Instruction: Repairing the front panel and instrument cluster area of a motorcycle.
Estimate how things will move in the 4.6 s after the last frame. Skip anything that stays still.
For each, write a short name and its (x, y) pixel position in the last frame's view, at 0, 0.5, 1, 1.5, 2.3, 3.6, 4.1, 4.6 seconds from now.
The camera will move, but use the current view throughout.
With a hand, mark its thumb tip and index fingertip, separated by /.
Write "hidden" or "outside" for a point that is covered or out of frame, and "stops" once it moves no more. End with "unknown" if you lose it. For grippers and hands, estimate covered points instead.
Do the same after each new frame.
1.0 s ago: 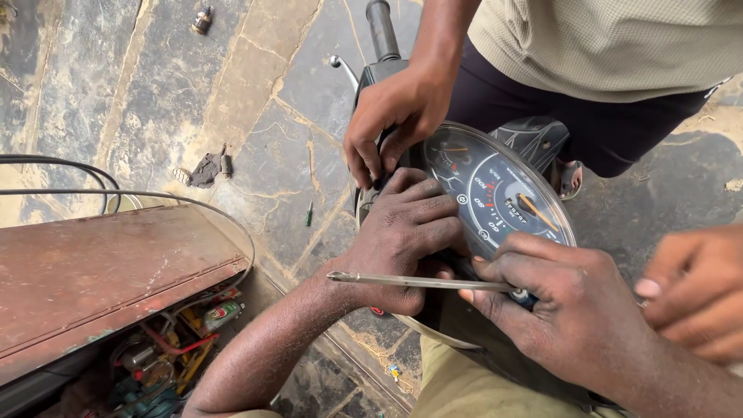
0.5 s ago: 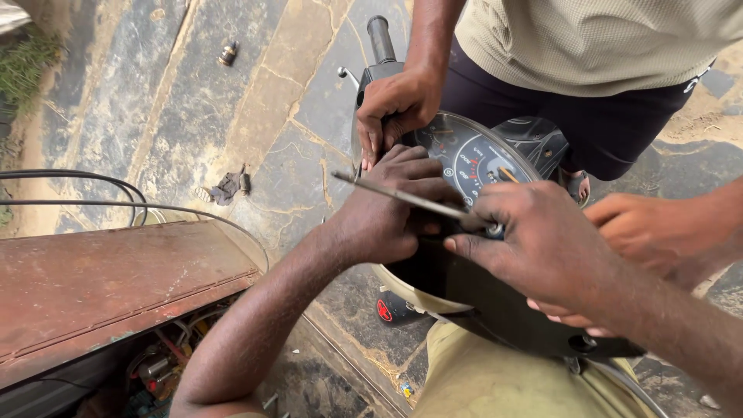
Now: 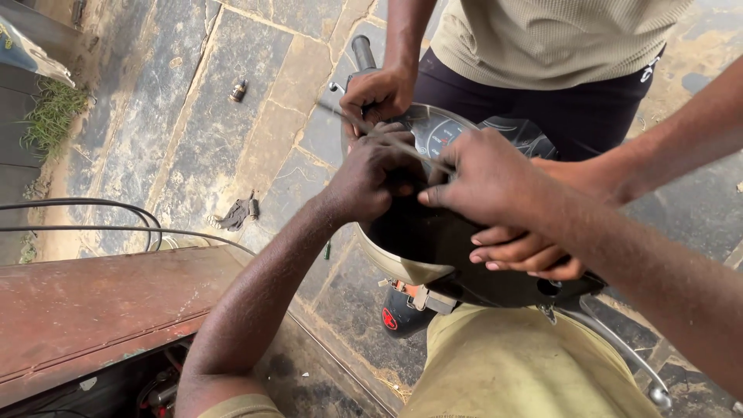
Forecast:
screwdriver with teal handle: (409, 152) (599, 175) (698, 293) outside outside (721, 328) (678, 300) (716, 277)
left hand: (405, 193)/(416, 175) (404, 185)/(408, 169) (417, 151)/(413, 150) (482, 267)/(490, 258) (573, 338)/(569, 303) (338, 253)/(350, 239) (313, 270)/(337, 242) (337, 263)/(334, 257)
right hand: (424, 201)/(437, 190) (553, 126)/(531, 143) (625, 220)/(610, 246) outside outside (683, 316)/(702, 311) (646, 299)/(648, 290) (690, 286)/(703, 277)

